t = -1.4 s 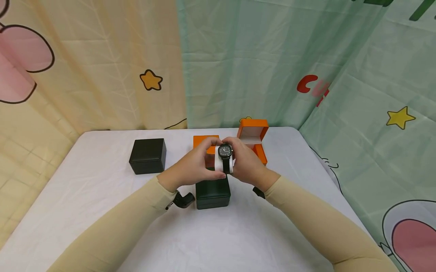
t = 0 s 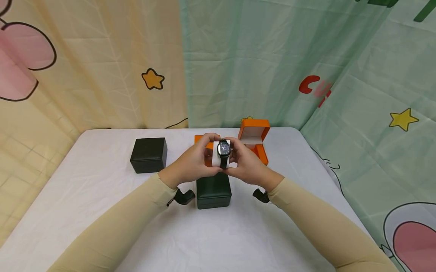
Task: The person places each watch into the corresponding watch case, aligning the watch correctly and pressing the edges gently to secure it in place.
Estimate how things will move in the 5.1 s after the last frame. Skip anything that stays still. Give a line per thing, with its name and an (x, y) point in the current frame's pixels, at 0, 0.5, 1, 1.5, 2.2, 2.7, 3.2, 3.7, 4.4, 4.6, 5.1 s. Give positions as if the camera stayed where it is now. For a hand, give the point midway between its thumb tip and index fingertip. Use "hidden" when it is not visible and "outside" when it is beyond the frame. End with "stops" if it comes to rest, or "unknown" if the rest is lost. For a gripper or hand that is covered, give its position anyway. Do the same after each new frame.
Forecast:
black watch on white cushion: (222, 153) (223, 155) (226, 152) (233, 151) (246, 148) (255, 146) (258, 148) (259, 149) (258, 149) stops
left hand: (220, 155) (221, 155) (224, 153) (229, 152) (242, 149) (252, 147) (255, 150) (255, 150) stops
right hand: (220, 156) (221, 155) (227, 153) (232, 152) (243, 151) (256, 147) (258, 150) (257, 150) (257, 151) stops

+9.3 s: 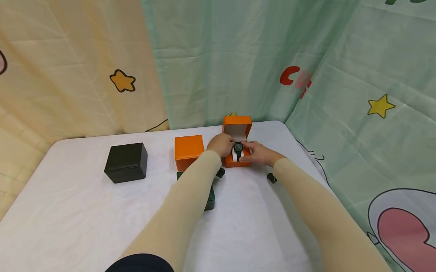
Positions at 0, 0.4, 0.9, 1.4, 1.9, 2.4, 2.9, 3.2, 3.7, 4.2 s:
left hand: (234, 143) (234, 143) (232, 146) (236, 151) (236, 149) (234, 150) (226, 138) (220, 124) (224, 123) unknown

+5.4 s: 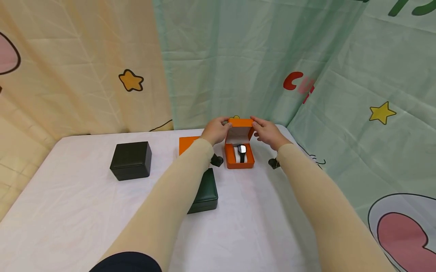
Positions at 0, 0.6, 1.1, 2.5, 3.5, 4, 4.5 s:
left hand: (230, 121) (230, 122) (230, 123) (232, 131) (232, 156) stops
right hand: (251, 119) (251, 121) (251, 122) (251, 129) (252, 154) stops

